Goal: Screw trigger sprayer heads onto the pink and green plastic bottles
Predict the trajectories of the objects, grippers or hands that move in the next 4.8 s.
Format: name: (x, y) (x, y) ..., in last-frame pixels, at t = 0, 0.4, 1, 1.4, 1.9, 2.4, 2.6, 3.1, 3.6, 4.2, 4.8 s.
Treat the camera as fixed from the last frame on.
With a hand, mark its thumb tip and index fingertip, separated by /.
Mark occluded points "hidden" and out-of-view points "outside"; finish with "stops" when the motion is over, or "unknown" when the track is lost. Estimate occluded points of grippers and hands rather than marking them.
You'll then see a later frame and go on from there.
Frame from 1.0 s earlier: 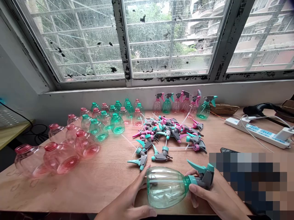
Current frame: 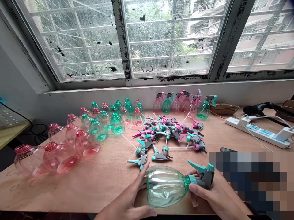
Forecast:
left hand: (153, 216)/(149, 160) (152, 214)/(151, 164) (152, 214)/(151, 162) (152, 215)/(146, 159) (152, 215)/(149, 161) (152, 215)/(151, 165) (150, 214)/(150, 165) (154, 219)/(150, 160) (150, 210)/(150, 163) (150, 213)/(150, 163) (149, 209)/(150, 162)

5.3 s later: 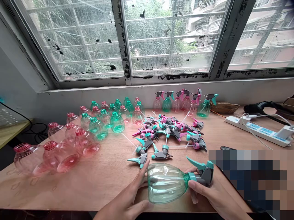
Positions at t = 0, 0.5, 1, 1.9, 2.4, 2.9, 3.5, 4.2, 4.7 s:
left hand: (148, 204)/(149, 160) (150, 209)/(149, 161) (151, 208)/(150, 162) (151, 209)/(150, 163) (150, 209)/(150, 162) (148, 205)/(149, 160) (150, 209)/(150, 160) unknown

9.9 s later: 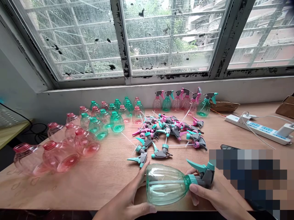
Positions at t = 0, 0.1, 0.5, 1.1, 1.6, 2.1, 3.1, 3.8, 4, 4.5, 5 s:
right hand: (189, 182)/(186, 179) (188, 183)/(186, 182) (189, 184)/(185, 182) (188, 183)/(185, 178) (189, 184)/(187, 183) (189, 183)/(186, 179) (189, 181)/(185, 177) (189, 180)/(182, 174) (190, 180)/(184, 177) (189, 179)/(185, 172) (189, 180)/(188, 178)

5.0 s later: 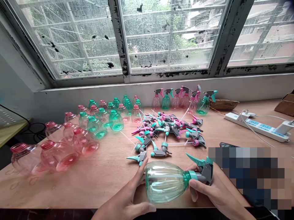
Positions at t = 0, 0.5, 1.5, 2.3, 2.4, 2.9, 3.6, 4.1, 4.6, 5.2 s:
left hand: (150, 208)/(148, 158) (149, 203)/(149, 160) (148, 202)/(148, 161) (153, 207)/(148, 158) (151, 202)/(149, 158) (154, 208)/(143, 157) (153, 205)/(149, 160) (153, 207)/(148, 160) (154, 213)/(145, 156) (156, 212)/(151, 165)
right hand: (188, 178)/(187, 176) (188, 177)/(188, 175) (188, 177)/(187, 175) (187, 180)/(185, 175) (186, 182)/(184, 176) (187, 183)/(186, 177) (183, 188)/(180, 177) (184, 188)/(180, 181) (182, 193)/(178, 180) (182, 183)/(180, 176)

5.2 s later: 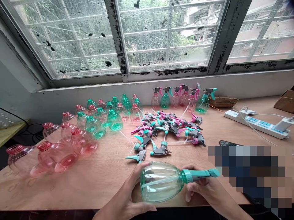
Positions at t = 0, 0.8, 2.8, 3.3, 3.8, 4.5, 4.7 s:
green spray bottle with teal and grey trigger head: (169, 181) hidden (177, 103) stops
green plastic bottle: (114, 121) (114, 121) (114, 121) (114, 121) (118, 124) (125, 132) (140, 173)
teal and grey trigger sprayer head: (160, 151) (160, 151) (160, 151) (160, 151) (160, 151) (168, 165) (180, 176)

